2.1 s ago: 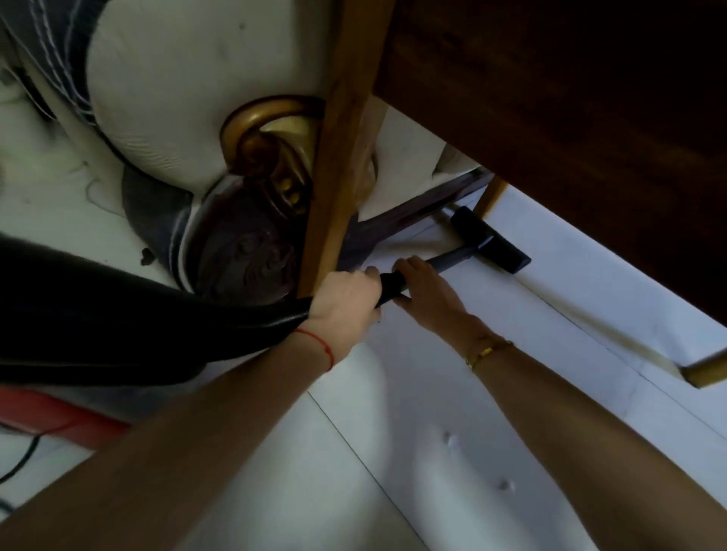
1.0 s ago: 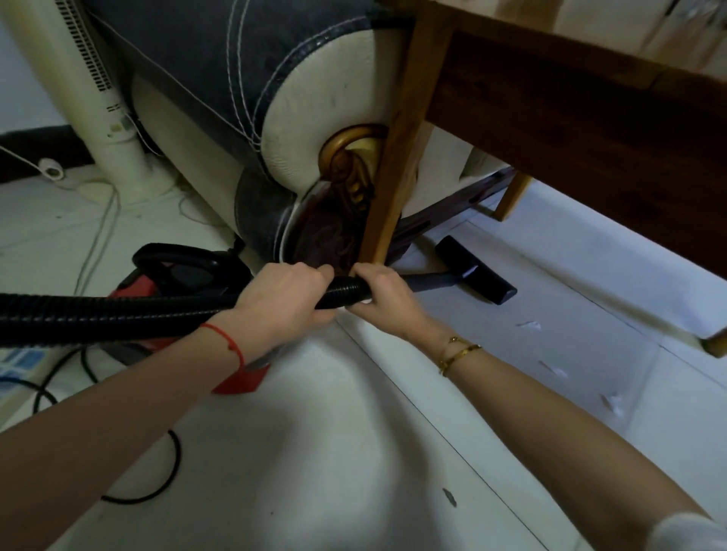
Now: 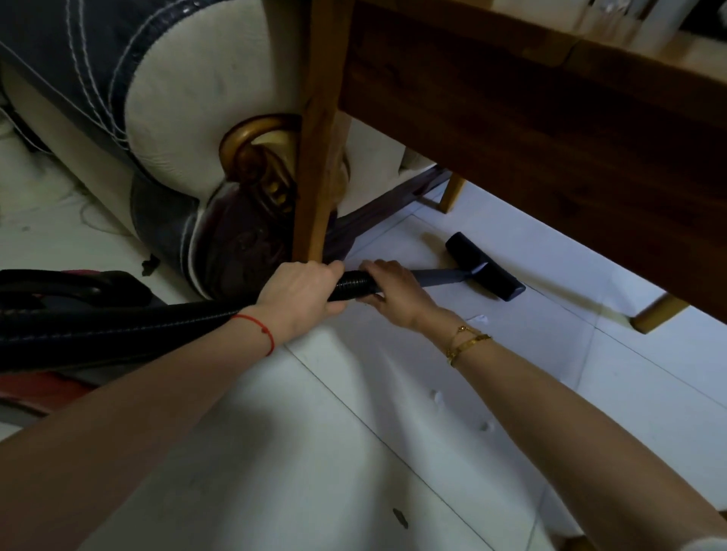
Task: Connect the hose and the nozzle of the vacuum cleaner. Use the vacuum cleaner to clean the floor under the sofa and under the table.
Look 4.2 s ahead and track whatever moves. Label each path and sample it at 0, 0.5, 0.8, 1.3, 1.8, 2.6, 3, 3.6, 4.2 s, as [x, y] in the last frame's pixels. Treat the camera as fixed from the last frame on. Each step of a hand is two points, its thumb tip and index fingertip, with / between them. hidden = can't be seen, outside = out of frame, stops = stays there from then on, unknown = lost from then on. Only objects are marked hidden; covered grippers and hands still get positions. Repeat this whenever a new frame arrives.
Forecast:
black vacuum hose with floor nozzle: [354, 284] [402, 267] [383, 270] [302, 305] [249, 323] [183, 406] [222, 401] [380, 334] [439, 300]
left hand: [346, 294]/[336, 276] [396, 272]/[383, 254] [376, 276]/[366, 258] [294, 316]/[282, 295] [226, 345]/[217, 309] [155, 438]/[138, 406] [192, 433]/[181, 393] [373, 345]/[360, 323] [426, 306]/[416, 287]
right hand: [353, 295]/[358, 280] [401, 278]/[405, 265] [384, 280]/[385, 269] [311, 313]/[313, 301] [267, 330]/[269, 315] [199, 418]/[200, 391] [236, 414]/[235, 392] [381, 347]/[385, 332] [433, 309]/[437, 303]

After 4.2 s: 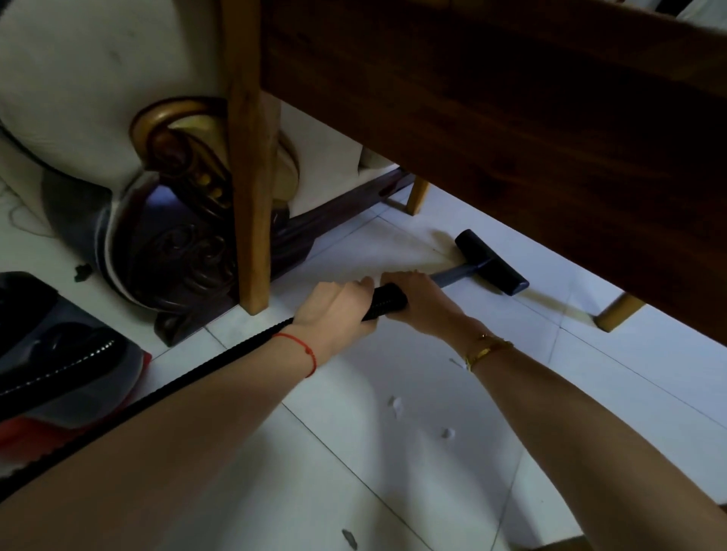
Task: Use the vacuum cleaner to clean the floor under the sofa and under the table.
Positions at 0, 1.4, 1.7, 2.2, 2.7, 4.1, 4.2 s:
black vacuum hose with floor nozzle: [387, 299] [63, 414] [94, 405] [258, 325] [320, 280] [118, 398] [122, 400]
left hand: [372, 305]/[363, 284] [13, 451]/outside [50, 442]/[32, 403] [243, 336]/[231, 313] [303, 286]/[297, 271] [93, 427]/[71, 389] [95, 433]/[77, 393]
right hand: [384, 309]/[386, 302] [93, 423]/[83, 410] [119, 414]/[106, 394] [250, 339]/[255, 319] [317, 291]/[318, 278] [127, 411]/[134, 383] [128, 412]/[136, 386]

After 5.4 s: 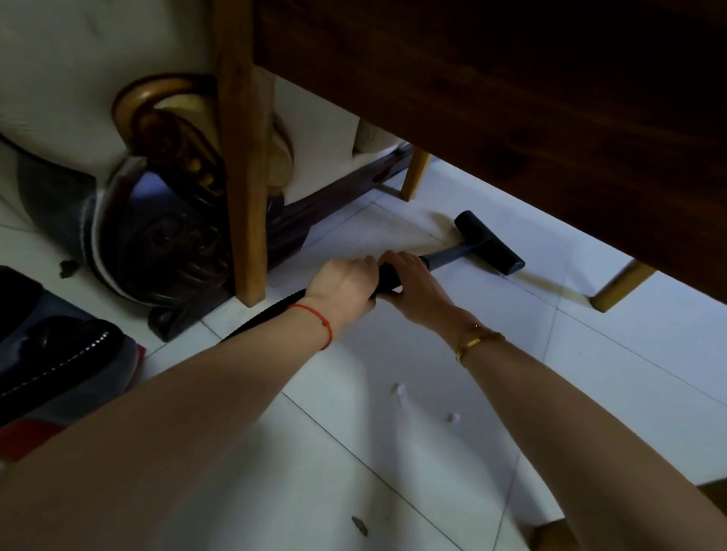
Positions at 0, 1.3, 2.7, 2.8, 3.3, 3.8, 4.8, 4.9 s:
black vacuum hose with floor nozzle: [387, 277] [203, 369] [378, 296] [390, 292] [383, 295] [261, 335] [115, 445] [150, 423]
left hand: [371, 282]/[364, 260] [177, 390]/[159, 359] [356, 302]/[353, 281] [369, 297]/[369, 275] [360, 296]/[360, 279] [243, 349]/[237, 320] [83, 476]/[80, 423] [122, 447]/[119, 396]
right hand: [373, 289]/[379, 270] [197, 380]/[200, 357] [366, 310]/[374, 293] [379, 303]/[387, 287] [369, 306]/[377, 290] [252, 350]/[262, 330] [105, 456]/[105, 435] [139, 434]/[138, 411]

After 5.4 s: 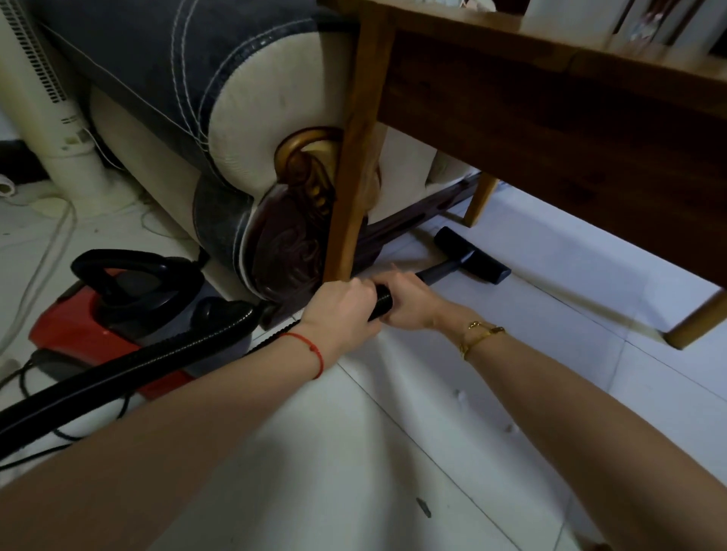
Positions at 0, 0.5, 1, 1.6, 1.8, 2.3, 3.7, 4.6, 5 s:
black vacuum hose with floor nozzle: [382, 300] [405, 282] [363, 309] [267, 395] [221, 444] [245, 481] [429, 378] outside outside
left hand: [376, 306]/[368, 285] [391, 285]/[388, 272] [349, 311]/[347, 294] [253, 408]/[250, 371] [200, 472]/[200, 424] [228, 510]/[224, 464] [420, 380]/[417, 358] outside outside/[127, 542]
right hand: [377, 308]/[371, 301] [396, 291]/[389, 284] [359, 317]/[350, 310] [262, 403]/[252, 386] [224, 452]/[212, 430] [248, 483]/[241, 460] [418, 379]/[414, 370] outside/[171, 543] [166, 547]/[152, 532]

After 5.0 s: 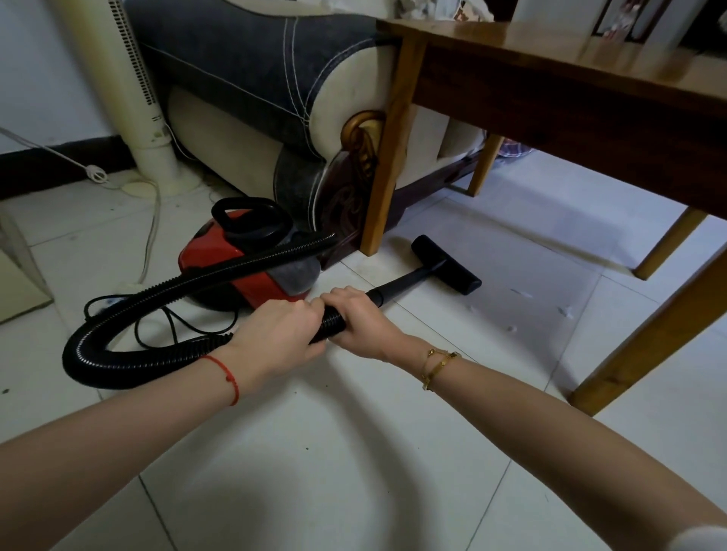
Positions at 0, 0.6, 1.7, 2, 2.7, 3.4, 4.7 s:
black vacuum hose with floor nozzle: [332, 322] [377, 279] [376, 272] [350, 291] [353, 283] [412, 233] [340, 285]
left hand: [327, 323]/[318, 308] [373, 277]/[366, 266] [370, 272]/[365, 258] [339, 297]/[335, 277] [340, 295]/[330, 280] [394, 241]/[393, 224] [330, 293]/[321, 276]
right hand: [327, 326]/[321, 316] [370, 283]/[366, 278] [368, 280]/[368, 272] [342, 299]/[343, 289] [357, 286]/[360, 278] [411, 240]/[411, 230] [348, 289]/[348, 280]

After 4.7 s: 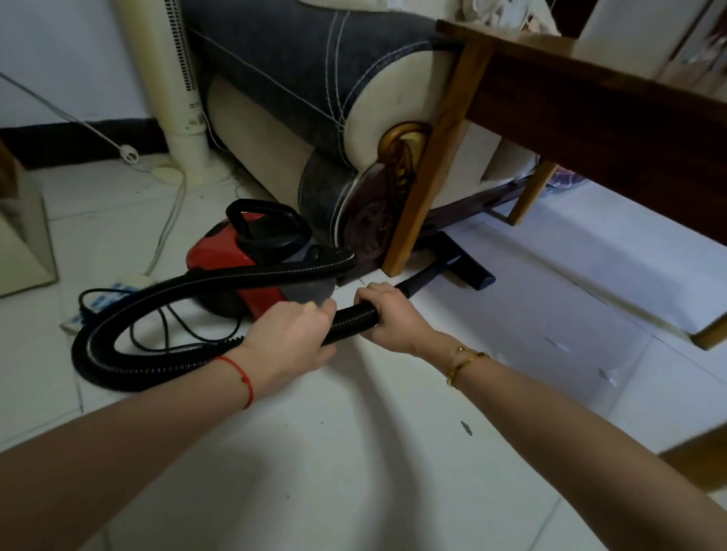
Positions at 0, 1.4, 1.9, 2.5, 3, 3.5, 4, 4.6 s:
black vacuum hose with floor nozzle: [351, 320] [440, 295] [489, 290] [477, 288] [401, 314] [404, 315] [491, 312] [547, 326]
left hand: [338, 331]/[330, 309] [426, 297]/[424, 282] [469, 287]/[472, 276] [458, 287]/[459, 275] [385, 321]/[382, 302] [389, 320]/[387, 301] [474, 313]/[475, 296] [522, 318]/[529, 308]
right hand: [360, 324]/[361, 315] [444, 304]/[447, 293] [491, 299]/[492, 287] [480, 297]/[482, 285] [408, 321]/[410, 310] [413, 321]/[416, 310] [495, 323]/[500, 312] [544, 333]/[552, 320]

